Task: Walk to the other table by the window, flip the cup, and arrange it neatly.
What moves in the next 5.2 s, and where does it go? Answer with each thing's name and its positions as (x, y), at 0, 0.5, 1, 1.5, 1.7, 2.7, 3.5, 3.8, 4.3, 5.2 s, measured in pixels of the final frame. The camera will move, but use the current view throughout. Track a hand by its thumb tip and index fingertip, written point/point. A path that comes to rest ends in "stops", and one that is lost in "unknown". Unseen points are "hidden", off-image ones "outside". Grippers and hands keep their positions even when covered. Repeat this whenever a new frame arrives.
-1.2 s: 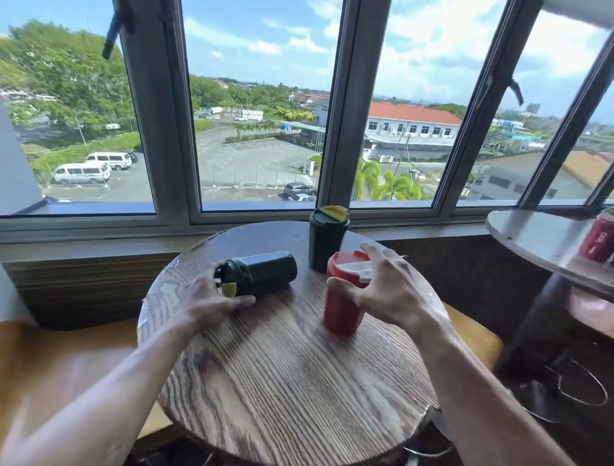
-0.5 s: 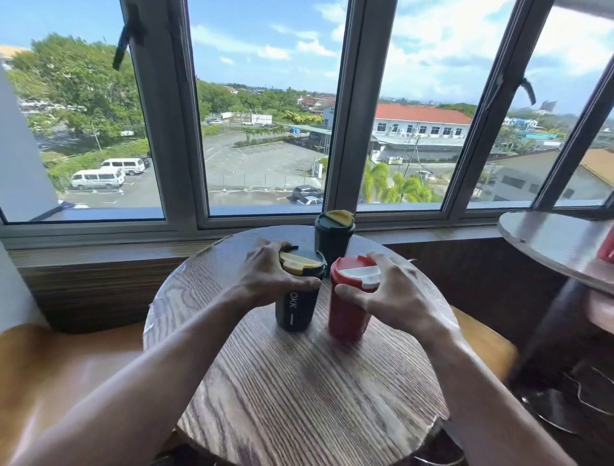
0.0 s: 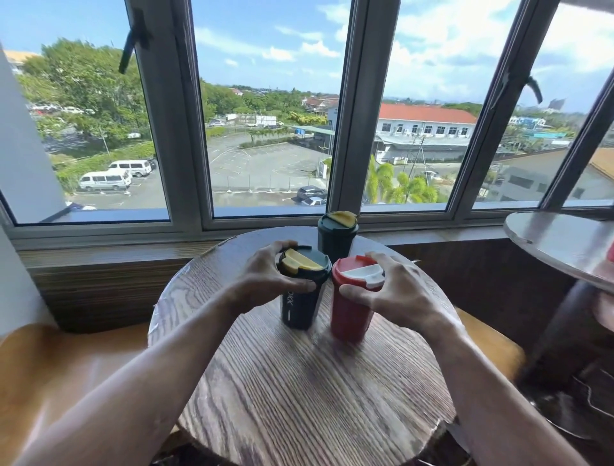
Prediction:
left hand: (315, 293)/(297, 248) (313, 291)/(298, 243) (315, 284)/(296, 242) (314, 288)/(296, 242) (314, 291)/(294, 241) (312, 293)/(290, 241) (305, 288)/(292, 243) (300, 287)/(293, 243) (301, 286)/(289, 237) (301, 282)/(287, 234)
right hand: (342, 287)/(363, 251) (341, 287)/(362, 248) (343, 228)/(356, 218) (316, 225)/(339, 203) (317, 232)/(338, 213) (338, 230)/(347, 208) (346, 307)/(356, 256) (346, 303)/(356, 252) (351, 300)/(358, 247) (345, 297)/(354, 248)

